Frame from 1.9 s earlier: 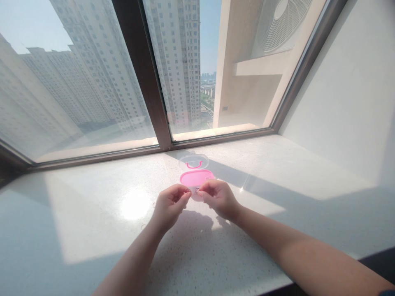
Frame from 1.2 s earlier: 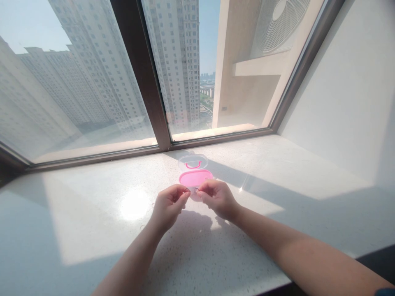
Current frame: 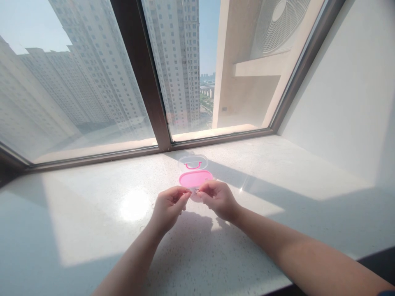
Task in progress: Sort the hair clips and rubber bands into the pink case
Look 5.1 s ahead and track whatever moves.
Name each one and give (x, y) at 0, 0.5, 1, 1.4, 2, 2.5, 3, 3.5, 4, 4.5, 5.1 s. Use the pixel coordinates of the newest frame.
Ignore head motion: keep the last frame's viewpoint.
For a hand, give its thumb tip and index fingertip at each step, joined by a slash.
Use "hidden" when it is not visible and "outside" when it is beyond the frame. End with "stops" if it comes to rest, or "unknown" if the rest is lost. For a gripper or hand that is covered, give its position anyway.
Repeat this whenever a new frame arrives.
left hand: (190, 194)/(191, 197) (190, 194)/(191, 197) (190, 194)/(191, 197) (191, 194)/(192, 197) (190, 194)/(193, 198) (190, 195)/(192, 198) (190, 195)/(192, 198) (190, 195)/(193, 198) (191, 195)/(193, 198) (191, 195)/(193, 199) (194, 200)/(195, 204)

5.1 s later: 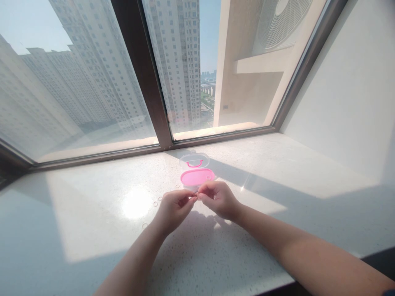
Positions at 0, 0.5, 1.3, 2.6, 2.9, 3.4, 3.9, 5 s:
small dark rubber band: (197, 193) (197, 196) (196, 192) (196, 195) (197, 194) (199, 192) (213, 166) (209, 171)
left hand: (195, 198)/(196, 202) (195, 200)/(195, 203) (194, 197)/(193, 199) (197, 195)/(193, 201) (198, 195)/(192, 202) (195, 192)/(196, 195) (188, 188)/(191, 187) (189, 190)/(191, 188)
right hand: (200, 196)/(199, 200) (201, 199)/(198, 202) (201, 193)/(191, 190) (202, 201)/(194, 187) (201, 200)/(194, 187) (203, 197)/(197, 184) (213, 169)/(213, 156) (209, 174)/(207, 163)

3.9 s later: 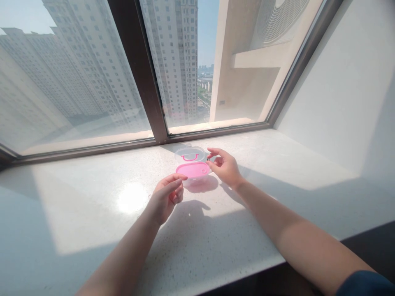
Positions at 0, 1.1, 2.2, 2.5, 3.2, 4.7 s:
small dark rubber band: (208, 160) (203, 164) (201, 166) stops
left hand: (183, 180)/(185, 180) (184, 183)/(185, 181) (180, 182)/(185, 181) (180, 181)/(184, 181) (153, 181)/(153, 183) (172, 196)/(172, 197)
right hand: (208, 163)/(208, 150) (203, 167)/(202, 157) (204, 166)/(199, 159) (204, 166)/(199, 160) (198, 191)/(196, 196) (193, 196)/(190, 197)

